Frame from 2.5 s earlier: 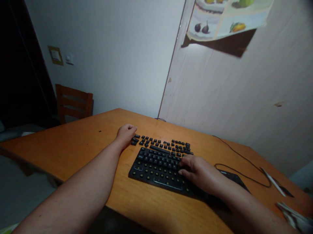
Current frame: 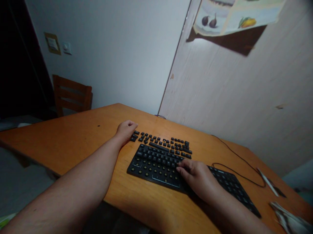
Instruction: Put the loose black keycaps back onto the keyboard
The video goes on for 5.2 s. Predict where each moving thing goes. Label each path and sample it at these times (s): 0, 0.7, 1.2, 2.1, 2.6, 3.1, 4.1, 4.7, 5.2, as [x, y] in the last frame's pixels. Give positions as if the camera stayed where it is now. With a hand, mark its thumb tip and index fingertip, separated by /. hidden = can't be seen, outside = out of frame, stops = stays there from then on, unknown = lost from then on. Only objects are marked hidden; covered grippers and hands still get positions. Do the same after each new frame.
right hand: [180, 169]/[180, 173] [181, 170]/[178, 169] [187, 180]/[178, 166] [188, 175]/[179, 168] [180, 170]/[178, 169] [179, 168]/[180, 169] [184, 172]/[180, 170] [183, 170]/[181, 169] [182, 170]/[179, 169]

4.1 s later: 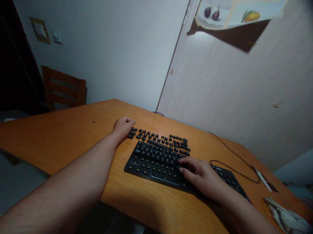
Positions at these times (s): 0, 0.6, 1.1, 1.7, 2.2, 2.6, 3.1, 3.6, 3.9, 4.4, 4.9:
right hand: [183, 170]/[179, 167] [182, 167]/[180, 167] [180, 168]/[178, 166] [179, 167]/[178, 170] [190, 174]/[178, 167] [188, 174]/[177, 167] [187, 175]/[176, 167] [186, 176]/[175, 169] [185, 174]/[176, 170] [180, 168]/[177, 165] [180, 165]/[181, 168]

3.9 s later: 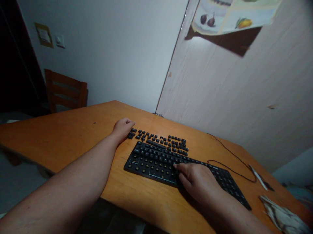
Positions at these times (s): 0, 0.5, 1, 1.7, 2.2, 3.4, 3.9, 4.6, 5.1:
small black keycap: [176, 166] [176, 164] [177, 162] [183, 165] [179, 167] [186, 152] [189, 149] [184, 149] [184, 152]
left hand: [135, 124]/[133, 126] [135, 124]/[133, 126] [135, 124]/[133, 126] [135, 123]/[133, 126] [137, 122]/[134, 124] [186, 147]/[187, 144] [190, 153]/[191, 152] [185, 149]/[183, 147] [184, 150]/[182, 151]
right hand: [182, 173]/[174, 169] [178, 168]/[175, 165] [178, 164]/[178, 167] [186, 169]/[182, 167] [181, 172]/[179, 169] [189, 151]/[188, 160] [192, 149]/[188, 156] [185, 155]/[183, 152] [186, 157]/[182, 152]

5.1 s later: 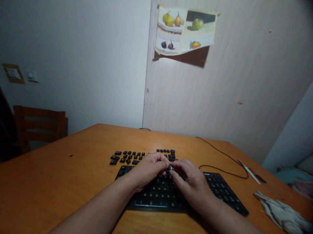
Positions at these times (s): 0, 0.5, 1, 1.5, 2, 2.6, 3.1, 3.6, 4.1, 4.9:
small black keycap: [170, 168] [171, 169] [167, 181] [168, 181] [168, 182] [169, 180] [167, 185] stops
left hand: [169, 165]/[169, 166] [168, 167]/[168, 167] [159, 152]/[159, 151] [158, 150]/[158, 150] [158, 150]/[158, 150] [157, 149]/[157, 149] [153, 146]/[153, 146] [152, 145]/[152, 146] [150, 144]/[151, 144] [137, 134]/[135, 141]
right hand: [174, 173]/[169, 168] [174, 173]/[170, 171] [169, 183]/[167, 182] [169, 184]/[168, 184] [169, 185]/[167, 184] [171, 184]/[167, 182] [176, 191]/[166, 188] stops

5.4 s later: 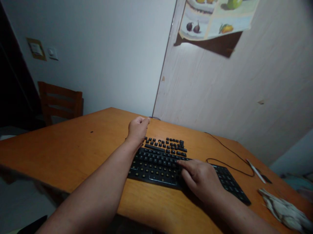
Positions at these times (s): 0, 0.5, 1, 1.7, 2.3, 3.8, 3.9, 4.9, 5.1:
right hand: [185, 170]/[176, 165] [181, 176]/[173, 172] [184, 170]/[176, 164] [184, 170]/[176, 165] [178, 170]/[174, 168] [182, 169]/[176, 170] [182, 169]/[176, 169] [187, 156]/[184, 155] [182, 149]/[181, 150]

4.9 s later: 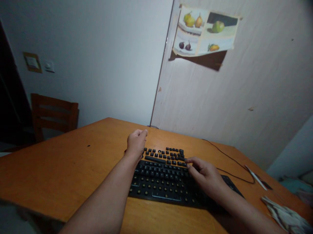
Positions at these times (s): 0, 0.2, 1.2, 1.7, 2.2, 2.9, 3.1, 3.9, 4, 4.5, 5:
small black keycap: [167, 148] [167, 148] [167, 149] [176, 152] [183, 177] stops
right hand: [189, 166]/[185, 166] [184, 159]/[182, 160] [168, 149]/[168, 149] [176, 154]/[176, 153] [186, 181]/[183, 180] [185, 181]/[182, 182] [185, 182]/[182, 183] [185, 181]/[186, 188] [187, 180]/[184, 183] [189, 184]/[188, 191] [189, 182]/[185, 184]

